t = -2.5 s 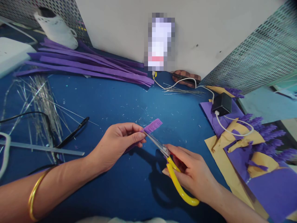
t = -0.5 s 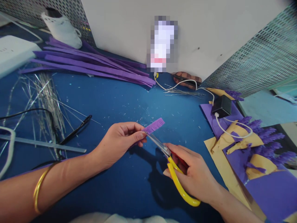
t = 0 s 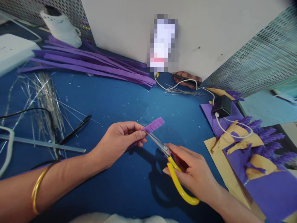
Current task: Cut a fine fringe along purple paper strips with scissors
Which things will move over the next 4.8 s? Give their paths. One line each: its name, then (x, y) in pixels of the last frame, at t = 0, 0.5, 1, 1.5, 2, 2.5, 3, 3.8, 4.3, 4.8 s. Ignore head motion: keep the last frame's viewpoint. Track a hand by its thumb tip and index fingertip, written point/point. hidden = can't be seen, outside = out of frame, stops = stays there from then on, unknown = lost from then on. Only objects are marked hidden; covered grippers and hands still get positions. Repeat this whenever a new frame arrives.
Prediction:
right hand: (164, 168)/(162, 147) (163, 167)/(162, 145) (163, 169)/(161, 147) (164, 169)/(161, 152) (164, 171)/(162, 146) (164, 169)/(161, 146) (164, 169)/(161, 146) (164, 168)/(161, 147) (163, 170)/(160, 153) (164, 169)/(160, 153)

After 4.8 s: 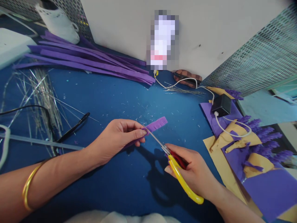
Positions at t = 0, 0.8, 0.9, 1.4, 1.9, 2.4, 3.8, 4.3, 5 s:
right hand: (163, 168)/(159, 151) (163, 167)/(160, 145) (163, 167)/(160, 146) (164, 167)/(161, 145) (164, 167)/(160, 146) (163, 167)/(159, 152) (163, 165)/(160, 144) stops

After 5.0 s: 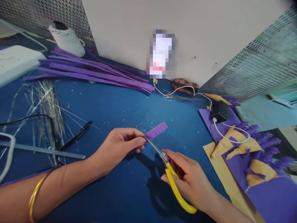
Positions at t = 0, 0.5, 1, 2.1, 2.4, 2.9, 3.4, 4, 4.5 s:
right hand: (163, 174)/(159, 153) (164, 176)/(159, 163) (165, 176)/(160, 166) (163, 175)/(161, 153) (162, 176)/(160, 152) (163, 175)/(159, 155) (165, 179)/(164, 175) (164, 177)/(161, 151) (163, 177)/(160, 153)

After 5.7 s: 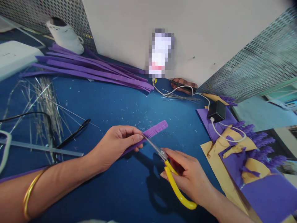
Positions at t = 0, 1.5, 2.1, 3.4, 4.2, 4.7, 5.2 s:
right hand: (161, 174)/(158, 153) (162, 174)/(162, 169) (162, 175)/(159, 151) (163, 171)/(159, 153) (162, 176)/(161, 172) (162, 172)/(158, 155) (161, 173)/(158, 150)

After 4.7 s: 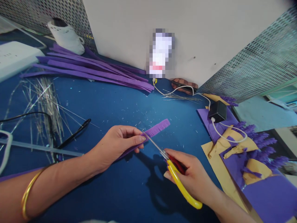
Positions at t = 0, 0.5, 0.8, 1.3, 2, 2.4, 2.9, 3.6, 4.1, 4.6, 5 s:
right hand: (163, 173)/(158, 155) (162, 174)/(159, 150) (163, 174)/(160, 151) (162, 174)/(159, 153) (162, 175)/(159, 154) (163, 177)/(162, 173) (163, 174)/(159, 152) (162, 174)/(159, 151) (162, 173)/(159, 154) (161, 174)/(159, 152) (162, 174)/(158, 156)

